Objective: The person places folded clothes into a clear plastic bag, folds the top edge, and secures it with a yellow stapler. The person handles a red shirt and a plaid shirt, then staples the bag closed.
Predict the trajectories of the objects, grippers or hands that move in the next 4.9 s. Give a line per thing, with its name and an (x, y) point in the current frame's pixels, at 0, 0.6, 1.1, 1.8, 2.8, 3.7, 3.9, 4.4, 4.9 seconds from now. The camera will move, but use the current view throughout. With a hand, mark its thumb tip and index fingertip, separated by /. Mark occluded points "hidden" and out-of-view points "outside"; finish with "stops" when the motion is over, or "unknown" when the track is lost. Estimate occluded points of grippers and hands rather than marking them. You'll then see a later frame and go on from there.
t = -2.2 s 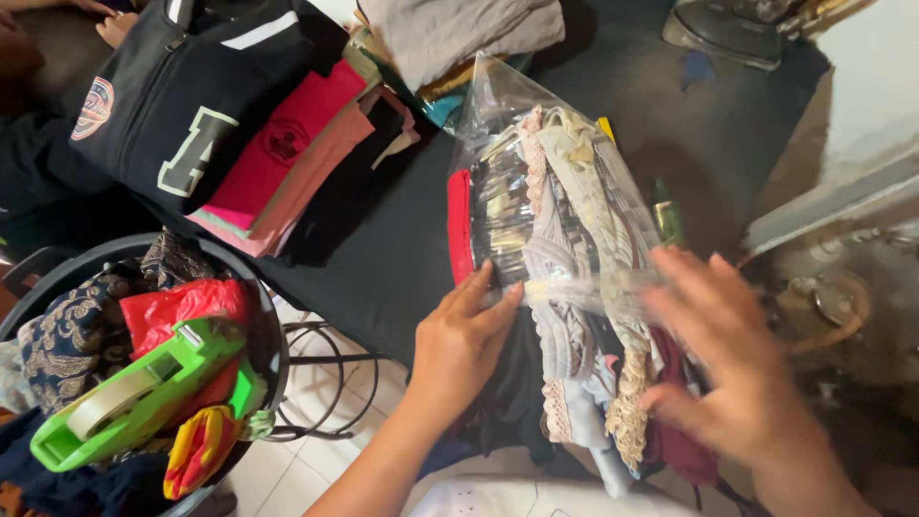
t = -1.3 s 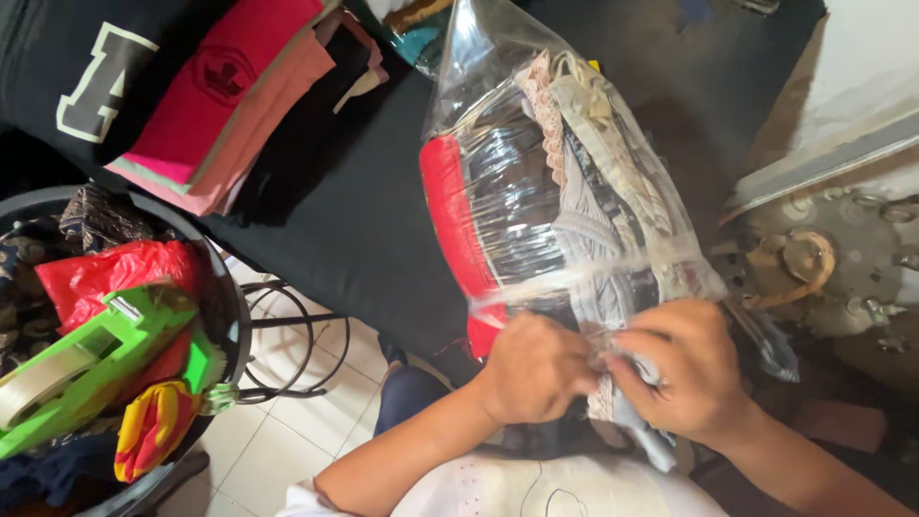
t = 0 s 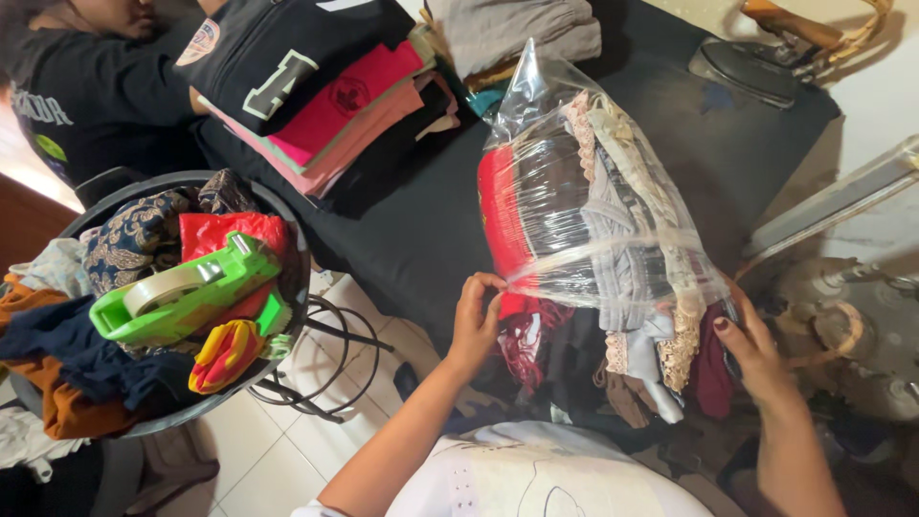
clear plastic bag of folded clothes: (596, 230) (593, 257) (535, 224) (549, 204) (552, 169) (539, 162) (542, 166) (541, 178) (549, 159)
left hand: (502, 297)/(502, 288) (501, 307)/(499, 303) (466, 190)/(459, 188) (579, 259)/(590, 235) (572, 271)/(567, 260) (479, 215)/(477, 200) (480, 216)/(475, 209) (467, 223)/(465, 215) (459, 254)/(464, 240)
right hand: (721, 321)/(718, 280) (715, 357)/(721, 324) (603, 369)/(573, 357) (625, 281)/(635, 251) (624, 292)/(623, 276) (543, 236)/(535, 204) (544, 236)/(537, 209) (544, 234)/(543, 227) (550, 258)/(547, 252)

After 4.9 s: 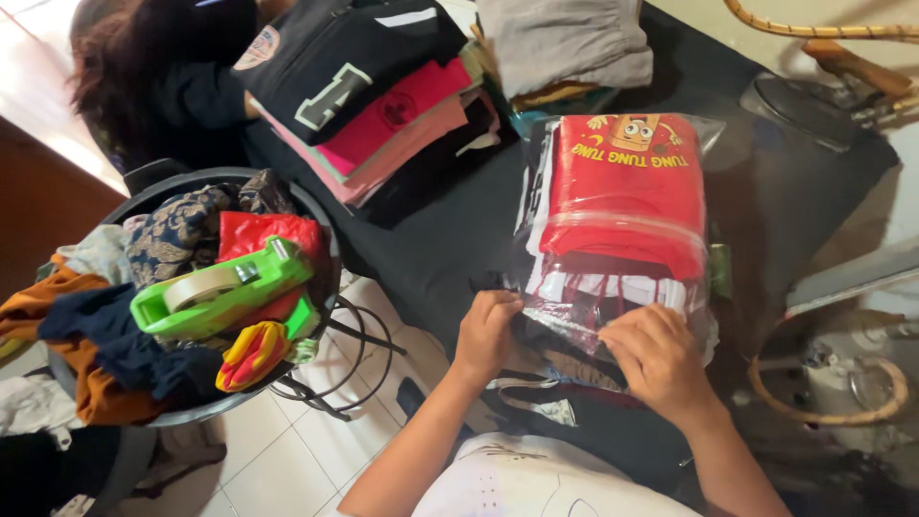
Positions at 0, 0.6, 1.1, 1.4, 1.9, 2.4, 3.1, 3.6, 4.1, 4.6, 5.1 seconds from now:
clear plastic bag of folded clothes: (617, 237) (613, 241) (609, 246) (600, 249) (612, 253) (580, 342) (567, 325) (568, 338) (572, 322) (563, 311) (550, 327)
left hand: (507, 317)/(516, 305) (488, 286)/(501, 276) (508, 308)/(494, 302) (495, 340)/(490, 333) (506, 333)/(498, 324) (469, 383)/(461, 394) (490, 301)/(471, 275) (480, 357)/(448, 311) (568, 408)/(542, 312) (524, 376)/(472, 302) (455, 385)/(446, 352)
right hand: (609, 342)/(608, 336) (580, 355)/(575, 334) (586, 360)/(579, 350) (590, 397)/(586, 387) (717, 314)/(713, 272) (653, 455)/(656, 442) (674, 336)/(661, 313) (672, 379)/(670, 344) (587, 416)/(615, 343) (600, 415)/(656, 344) (625, 446)/(641, 422)

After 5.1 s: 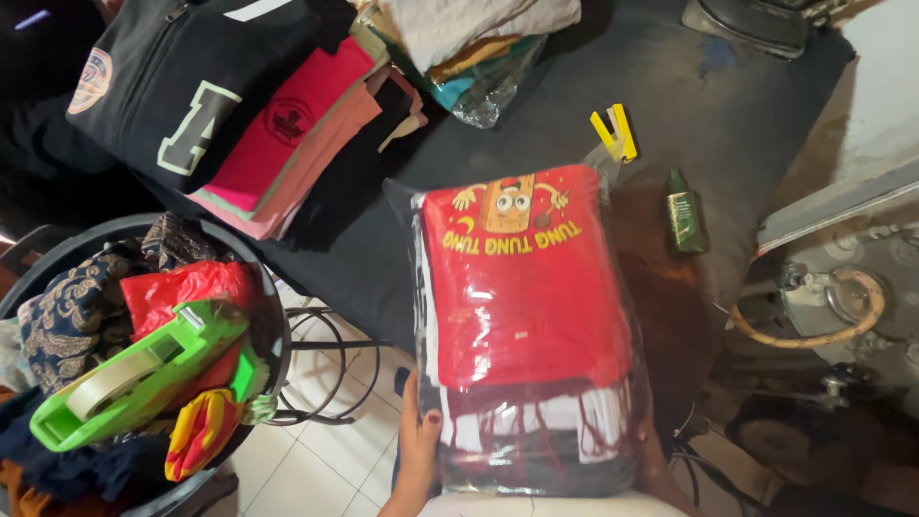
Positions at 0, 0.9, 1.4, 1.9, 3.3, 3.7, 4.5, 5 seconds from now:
clear plastic bag of folded clothes: (524, 327) (540, 229) (541, 237) (506, 296) (513, 310) (513, 310) (538, 287) (527, 299)
left hand: (434, 416)/(422, 368) (486, 398)/(431, 323) (430, 374)/(431, 336) (359, 449)/(370, 417) outside (403, 491)/(400, 459) (427, 432)/(433, 426) (407, 453)/(373, 439)
right hand: (623, 419)/(636, 384) (599, 419)/(636, 336) (640, 386)/(638, 352) (650, 479)/(646, 455) (461, 465)/(461, 453) (526, 491)/(526, 482) (551, 464)/(534, 426) (585, 511)/(564, 478)

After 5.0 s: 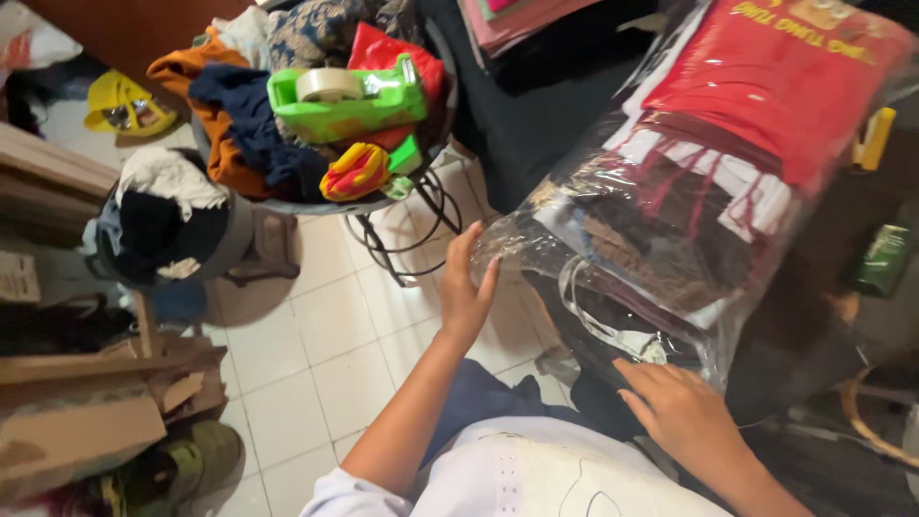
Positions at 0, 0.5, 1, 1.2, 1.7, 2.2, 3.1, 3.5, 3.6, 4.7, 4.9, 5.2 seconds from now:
clear plastic bag of folded clothes: (704, 165) (678, 171) (678, 176) (708, 167) (722, 141) (717, 136) (713, 181) (696, 188) (685, 187) (665, 189) (662, 181) (659, 178)
left hand: (494, 261)/(477, 229) (441, 233)/(453, 227) (437, 269)/(449, 252) (440, 274)/(449, 252) (735, 146)/(720, 51) (668, 235)/(665, 142) (639, 295)/(652, 225) (531, 329)/(535, 270) (507, 312)/(511, 257) (445, 273)/(462, 261) stops
right hand: (625, 398)/(621, 361) (671, 387)/(682, 366) (713, 425)/(712, 419) (752, 461)/(751, 440) (724, 169)/(805, 108) (663, 251)/(746, 206) (665, 323)/(740, 274) (663, 410)/(710, 376) (677, 413)/(710, 385) (532, 324)/(536, 311) (557, 324)/(581, 306) (561, 345)/(575, 331)

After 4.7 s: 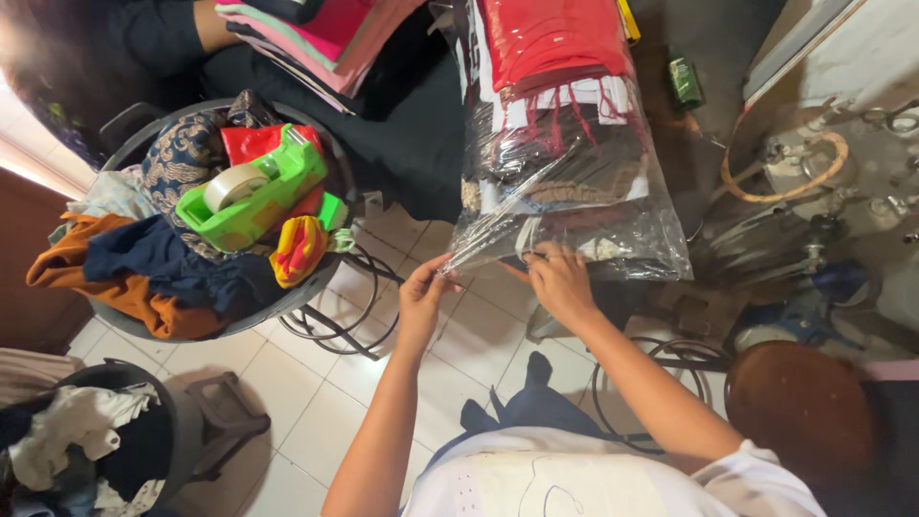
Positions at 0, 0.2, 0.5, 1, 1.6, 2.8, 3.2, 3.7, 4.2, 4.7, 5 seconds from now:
clear plastic bag of folded clothes: (560, 108) (553, 106) (551, 105) (555, 100) (553, 93) (560, 105) (563, 106) (568, 94) (568, 93) (582, 93) (569, 93)
left hand: (444, 272)/(450, 255) (443, 273)/(449, 257) (441, 269)/(447, 255) (438, 264)/(444, 251) (426, 251)/(434, 238) (507, 262)/(541, 240) (517, 249)/(532, 227) (514, 257)/(529, 232) (521, 239)/(531, 217) (511, 233)/(512, 212) (505, 233)/(507, 221)
right hand: (532, 269)/(527, 259) (547, 259)/(554, 235) (561, 272)/(563, 255) (613, 227)/(613, 220) (586, 301)/(599, 265) (628, 267)/(621, 232) (648, 233)/(643, 226) (654, 224)/(639, 206) (657, 218)/(646, 210) (663, 205)/(646, 198) (661, 208)/(647, 200)

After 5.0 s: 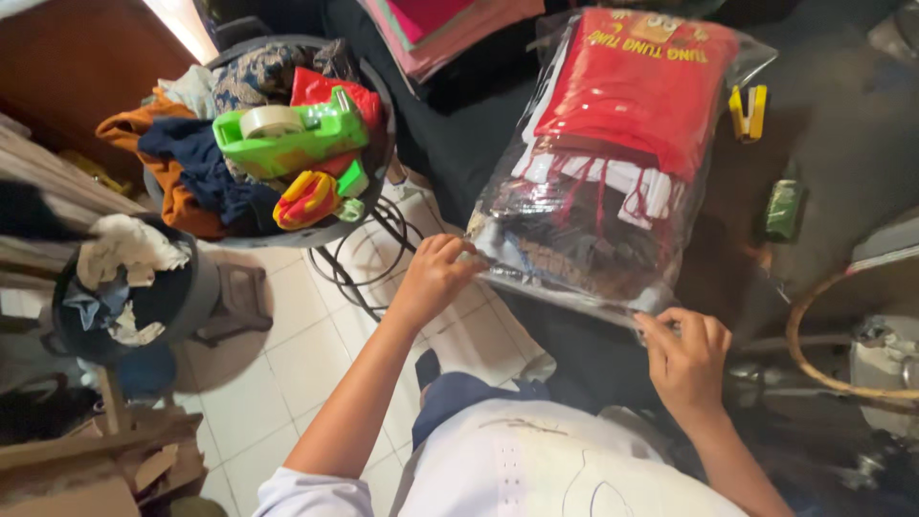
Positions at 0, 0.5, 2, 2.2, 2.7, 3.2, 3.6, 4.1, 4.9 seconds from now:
clear plastic bag of folded clothes: (606, 161) (606, 162) (612, 143) (604, 153) (606, 165) (595, 159) (602, 161) (598, 164) (596, 155)
left hand: (472, 274)/(479, 264) (488, 244)/(484, 249) (528, 306)/(540, 303) (574, 302)/(611, 315) (601, 307)/(616, 316) (595, 293)/(611, 301) (574, 337)/(581, 341) (567, 356)/(571, 363) (582, 345)/(583, 338)
right hand: (651, 332)/(639, 316) (647, 314)/(635, 321) (594, 314)/(600, 322) (614, 316)/(613, 328) (645, 349)/(636, 339) (600, 337)/(611, 309) (629, 392)/(625, 369) (627, 346)/(630, 339) (640, 348)/(642, 343)

